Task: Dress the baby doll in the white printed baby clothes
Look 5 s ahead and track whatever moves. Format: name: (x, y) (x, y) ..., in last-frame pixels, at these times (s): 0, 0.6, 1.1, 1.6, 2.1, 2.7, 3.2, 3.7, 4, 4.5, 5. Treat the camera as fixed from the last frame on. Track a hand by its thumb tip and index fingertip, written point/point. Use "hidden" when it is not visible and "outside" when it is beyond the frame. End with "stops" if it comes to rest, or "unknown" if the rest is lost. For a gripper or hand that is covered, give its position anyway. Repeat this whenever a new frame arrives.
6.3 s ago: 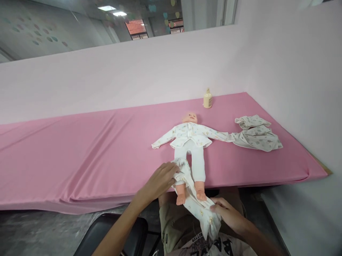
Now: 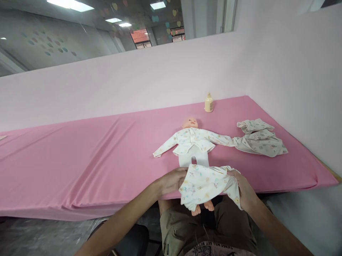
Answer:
white printed baby pants: (207, 185) (203, 199) (203, 200) (206, 210) (220, 216) (226, 208) (232, 208) (227, 196) (228, 192) stops
left hand: (196, 174)/(201, 175) (202, 183)/(193, 192) (207, 171)/(202, 174) (216, 166)/(213, 169) (211, 156)/(209, 159) (223, 171)/(218, 172) (224, 172)/(214, 167) (224, 175)/(218, 169) (232, 209)/(220, 178) (222, 201)/(227, 186) (219, 197)/(226, 189)
right hand: (225, 171)/(223, 172) (205, 184)/(202, 180) (205, 189)/(204, 188) (200, 216)/(197, 211) (225, 222)/(219, 205) (239, 196)/(230, 186) (251, 208)/(235, 192) (227, 188)/(224, 180) (227, 179)/(222, 178) (223, 185)/(219, 175) (233, 212)/(224, 191)

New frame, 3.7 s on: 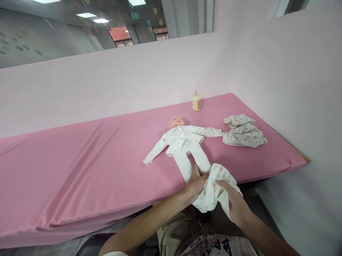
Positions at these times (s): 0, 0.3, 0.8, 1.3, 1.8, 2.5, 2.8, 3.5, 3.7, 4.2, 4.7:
white printed baby pants: (216, 188) (217, 184) (220, 183) (219, 184) (214, 183) (211, 180) (211, 181) (211, 181) (210, 182) (204, 185) (201, 181)
left hand: (213, 169)/(207, 164) (220, 199)/(209, 172) (212, 194)/(216, 179) (209, 190)/(215, 181) (203, 187)/(210, 177) (202, 179)/(206, 166) (203, 174)/(210, 172) (204, 181)/(210, 170) (203, 182)/(210, 168) (191, 191)/(191, 192) (182, 173)/(182, 178)
right hand: (215, 180)/(212, 173) (215, 172)/(211, 172) (211, 178)/(208, 169) (221, 201)/(213, 184) (220, 194)/(220, 193) (216, 185)/(213, 179) (219, 177)/(213, 176) (218, 180)/(215, 172) (215, 181)/(213, 172) (221, 160)/(216, 159) (212, 164)/(214, 166)

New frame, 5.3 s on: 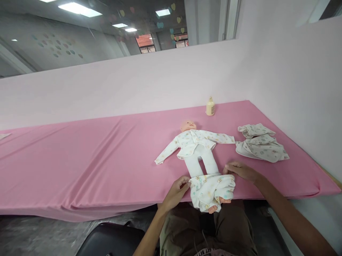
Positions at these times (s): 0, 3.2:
white printed baby pants: (212, 191) (205, 182)
left hand: (191, 182)/(192, 184) (183, 136)/(190, 135)
right hand: (225, 166)/(225, 176) (189, 163)/(190, 166)

